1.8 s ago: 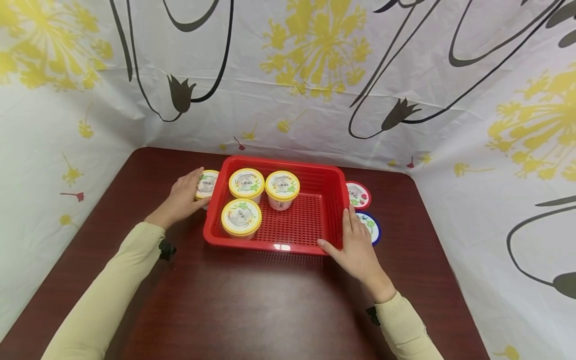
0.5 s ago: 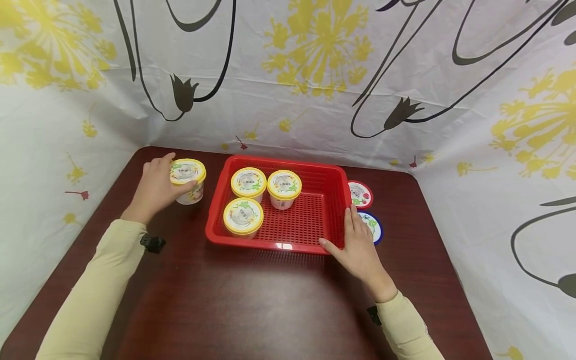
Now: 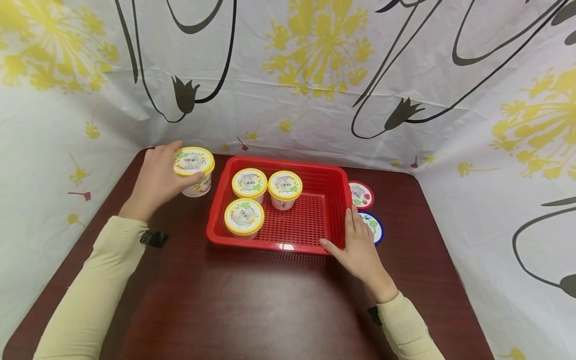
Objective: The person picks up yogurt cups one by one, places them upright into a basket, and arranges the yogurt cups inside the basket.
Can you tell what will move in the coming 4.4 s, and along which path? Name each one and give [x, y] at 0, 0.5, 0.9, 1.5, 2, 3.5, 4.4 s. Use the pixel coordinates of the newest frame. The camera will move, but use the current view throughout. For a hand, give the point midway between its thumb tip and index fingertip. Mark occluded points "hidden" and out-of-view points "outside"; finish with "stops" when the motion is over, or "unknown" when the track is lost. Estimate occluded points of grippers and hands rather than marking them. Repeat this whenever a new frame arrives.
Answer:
yogurt cup with yellow lid: [194, 168] [217, 165] [239, 170] [270, 181] [285, 194] [286, 219] [283, 220]
left hand: [197, 159] [220, 157] [246, 164] [278, 175] [295, 189] [294, 215] [276, 198]

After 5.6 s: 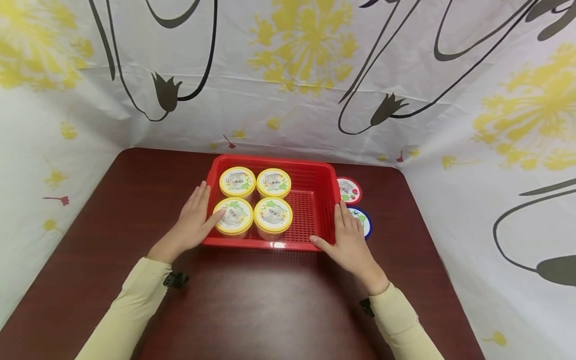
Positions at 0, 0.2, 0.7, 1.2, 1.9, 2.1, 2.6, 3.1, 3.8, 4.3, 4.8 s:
yogurt cup with blue lid: [360, 223] [360, 223] [360, 223] [355, 225] [359, 226] [363, 225] [373, 215] [369, 196] [341, 177] [326, 173] [313, 182]
right hand: [329, 220] [335, 218] [362, 219] [358, 224] [365, 225] [370, 222] [382, 210] [376, 187] [349, 167] [334, 166] [318, 180]

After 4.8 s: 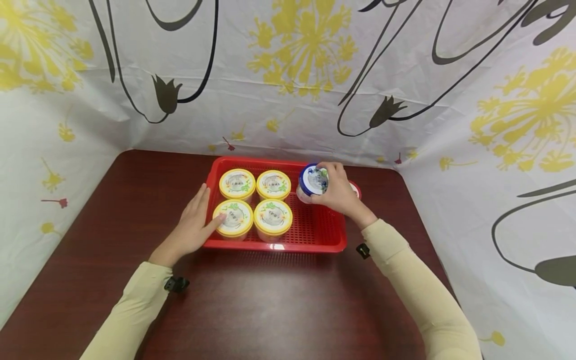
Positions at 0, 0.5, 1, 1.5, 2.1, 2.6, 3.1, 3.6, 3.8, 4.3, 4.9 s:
right hand: [318, 182] [313, 188] [312, 191] [310, 191] [318, 186] [334, 180] [351, 179] [358, 179] [361, 178] [356, 191] [353, 194]

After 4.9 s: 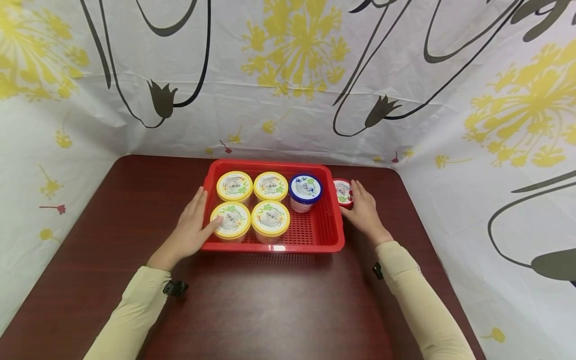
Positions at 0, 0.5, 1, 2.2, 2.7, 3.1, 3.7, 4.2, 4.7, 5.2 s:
yogurt cup with red lid: [343, 194] [343, 194] [347, 197] [358, 189] [345, 186] [328, 191] [315, 201] [309, 213] [309, 220] [307, 222]
right hand: [350, 193] [350, 193] [355, 195] [369, 182] [354, 180] [337, 184] [322, 194] [318, 208] [319, 217] [317, 222]

